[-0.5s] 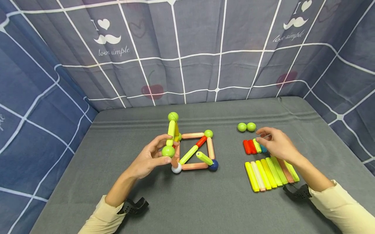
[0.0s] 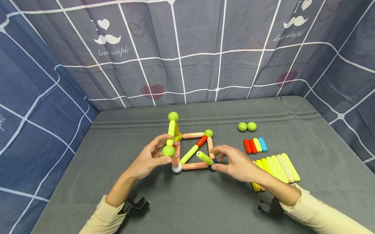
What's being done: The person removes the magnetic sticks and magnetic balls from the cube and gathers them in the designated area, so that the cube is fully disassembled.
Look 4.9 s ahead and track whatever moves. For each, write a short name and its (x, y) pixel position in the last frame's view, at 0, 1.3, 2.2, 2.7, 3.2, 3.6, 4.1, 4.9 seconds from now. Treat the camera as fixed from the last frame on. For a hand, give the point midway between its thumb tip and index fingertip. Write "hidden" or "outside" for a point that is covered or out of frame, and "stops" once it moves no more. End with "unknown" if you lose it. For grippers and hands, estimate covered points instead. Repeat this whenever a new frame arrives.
long lime-green magnetic stick: (204, 158) (227, 154) (292, 161) (298, 165) (296, 165) stops
green magnetic ball: (169, 151) (168, 152) (168, 151) (168, 152) (168, 151) (169, 151) (169, 151) (183, 161)
long peach magnetic stick: (175, 161) (175, 161) (175, 161) (175, 161) (175, 161) (175, 161) (175, 161) (186, 171)
long lime-green magnetic stick: (171, 133) (171, 133) (171, 133) (171, 133) (171, 133) (171, 133) (171, 133) (177, 142)
left hand: (172, 150) (171, 150) (171, 150) (171, 150) (170, 150) (171, 150) (171, 148) (184, 156)
right hand: (210, 163) (225, 161) (289, 156) (295, 159) (294, 162) (289, 154) (224, 167) (217, 157)

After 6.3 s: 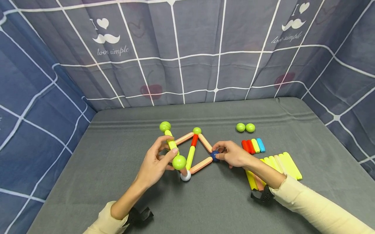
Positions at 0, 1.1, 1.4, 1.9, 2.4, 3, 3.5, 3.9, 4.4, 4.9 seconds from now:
green magnetic ball: (179, 162) (170, 170) (172, 166) (175, 162) (182, 161) (208, 159) (216, 153) stops
long peach magnetic stick: (183, 172) (181, 171) (181, 169) (183, 168) (186, 169) (207, 168) (213, 163) stops
short red magnetic stick: hidden hidden hidden hidden (175, 158) (196, 159) (203, 158) (202, 157) (205, 159) (205, 159)
long lime-green magnetic stick: (172, 142) (165, 149) (165, 146) (168, 144) (171, 143) (186, 148) (192, 149) (190, 148) (187, 148) (187, 148)
long yellow magnetic stick: hidden hidden hidden hidden (171, 151) (184, 155) (187, 160) stops
left hand: (174, 144) (168, 138) (169, 135) (170, 131) (171, 132) (172, 140) (173, 146) stops
right hand: (213, 155) (211, 149) (209, 148) (180, 176) (185, 175) (204, 174) (210, 171) (212, 166) (210, 154) (212, 156)

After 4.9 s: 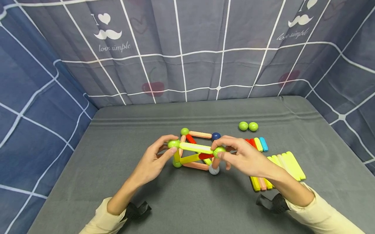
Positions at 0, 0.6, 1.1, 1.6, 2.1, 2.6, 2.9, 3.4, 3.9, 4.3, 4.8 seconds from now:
green magnetic ball: (219, 152) (222, 154) (229, 147) (263, 120) (263, 125) stops
long peach magnetic stick: (216, 162) (216, 162) (216, 162) (216, 162) (216, 162) (216, 162) (216, 162) (217, 159) (220, 152) (231, 154) (275, 151)
right hand: (214, 155) (217, 155) (225, 147) (261, 118) (262, 123) (265, 120) (253, 130) (212, 168) (215, 161) (227, 161) (272, 146)

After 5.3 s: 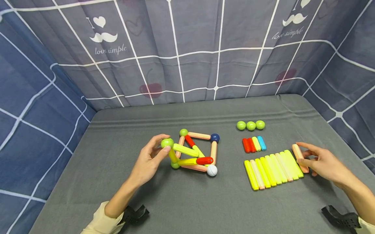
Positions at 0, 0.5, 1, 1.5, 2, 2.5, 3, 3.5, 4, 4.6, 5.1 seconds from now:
short red magnetic stick: (204, 161) (204, 161) (204, 161) (204, 161) (204, 161) (204, 159) (210, 155) (214, 152) (222, 153) (235, 153) (256, 142)
right hand: (298, 154) (295, 155) (293, 152) (232, 162) (201, 165) (202, 162) (207, 157) (212, 154) (218, 153) (234, 150) (254, 140)

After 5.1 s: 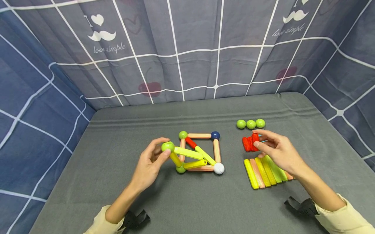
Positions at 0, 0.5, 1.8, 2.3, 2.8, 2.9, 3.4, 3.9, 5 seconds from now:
short red magnetic stick: (255, 142) (271, 141) (266, 140) stops
long lime-green magnetic stick: (189, 153) (189, 153) (189, 153) (189, 153) (187, 153) (186, 153) (194, 150) (213, 152) (305, 153)
right hand: (254, 139) (269, 138) (257, 137) (203, 153) (181, 156) (180, 155) (188, 149) (208, 149) (300, 145)

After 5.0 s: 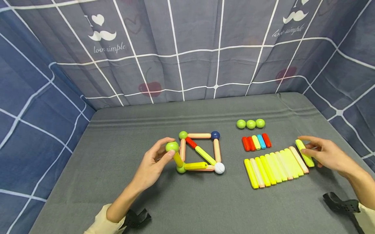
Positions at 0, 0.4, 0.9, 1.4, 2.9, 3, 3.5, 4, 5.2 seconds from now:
long yellow magnetic stick: (196, 166) (196, 166) (196, 166) (196, 166) (203, 159) (205, 158) (226, 159) (254, 157) (312, 156)
right hand: (299, 145) (299, 149) (303, 148) (279, 150) (208, 160) (209, 158) (228, 149) (256, 146) (307, 145)

